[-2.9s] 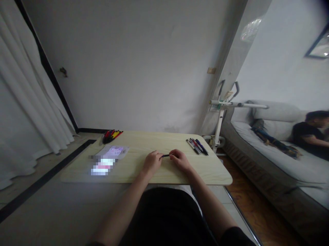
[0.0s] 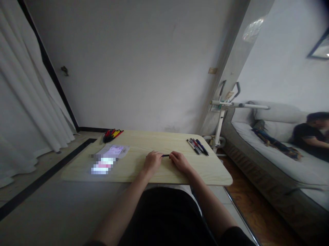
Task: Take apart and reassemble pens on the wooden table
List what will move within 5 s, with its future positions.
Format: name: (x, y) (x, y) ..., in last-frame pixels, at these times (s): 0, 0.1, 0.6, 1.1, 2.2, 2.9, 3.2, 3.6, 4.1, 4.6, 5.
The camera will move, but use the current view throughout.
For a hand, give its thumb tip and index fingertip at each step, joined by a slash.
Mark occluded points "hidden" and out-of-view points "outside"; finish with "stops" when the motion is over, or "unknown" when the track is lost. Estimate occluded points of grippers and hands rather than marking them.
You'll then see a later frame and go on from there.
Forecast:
dark blue pen: (166, 155) (166, 155) (165, 152) (163, 149) (160, 149) (161, 150) (161, 150) (160, 150) (160, 151) (177, 143) (194, 144)
left hand: (163, 158)/(166, 156) (163, 158)/(165, 157) (164, 156)/(162, 147) (156, 147)/(155, 153) (154, 147)/(154, 152) (156, 147)/(156, 152) (155, 147)/(156, 153) (154, 146)/(154, 154) (152, 146)/(153, 155) (154, 147)/(157, 155) (154, 148)/(157, 155)
right hand: (171, 155)/(171, 160) (171, 154)/(172, 160) (174, 151)/(173, 158) (174, 151)/(173, 155) (171, 155)/(169, 156) (173, 152)/(173, 160) (171, 154)/(171, 159) (170, 155)/(167, 154) (170, 157)/(167, 154) (185, 148)/(182, 147) (198, 148)/(198, 147)

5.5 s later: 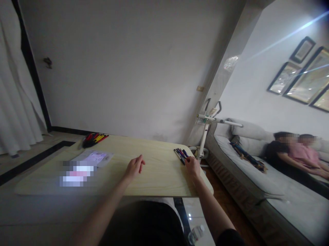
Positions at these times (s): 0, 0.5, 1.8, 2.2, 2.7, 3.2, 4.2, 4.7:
left hand: (142, 157)/(145, 164) (142, 157)/(144, 165) (143, 158)/(144, 166) (143, 158)/(143, 163) (118, 142)/(117, 143) (95, 142)/(92, 143) stops

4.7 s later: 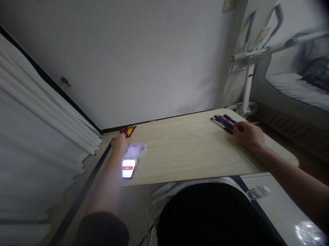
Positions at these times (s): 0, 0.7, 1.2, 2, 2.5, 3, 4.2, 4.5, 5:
yellow and black pen: hidden hidden hidden (127, 130) (147, 123) (169, 134) (174, 137) stops
left hand: (128, 138)/(126, 137) (127, 138)/(126, 139) (128, 138)/(128, 137) (123, 131)/(124, 132) (141, 127)/(143, 129) (160, 137)/(162, 139) (165, 146)/(167, 145) (167, 144)/(168, 145) (170, 143)/(169, 145)

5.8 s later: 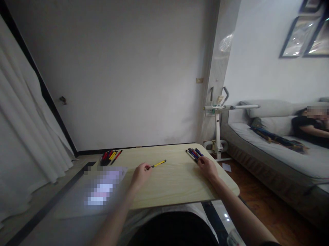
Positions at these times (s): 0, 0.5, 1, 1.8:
yellow and black pen: (157, 164) (155, 168) (160, 176) (169, 175)
left hand: (151, 168)/(151, 168) (149, 160)/(148, 164) (159, 160)/(157, 165) (160, 169)/(161, 171)
right hand: (200, 161)/(198, 161) (197, 162)/(195, 162) (172, 171)/(170, 170) (171, 171)/(170, 173)

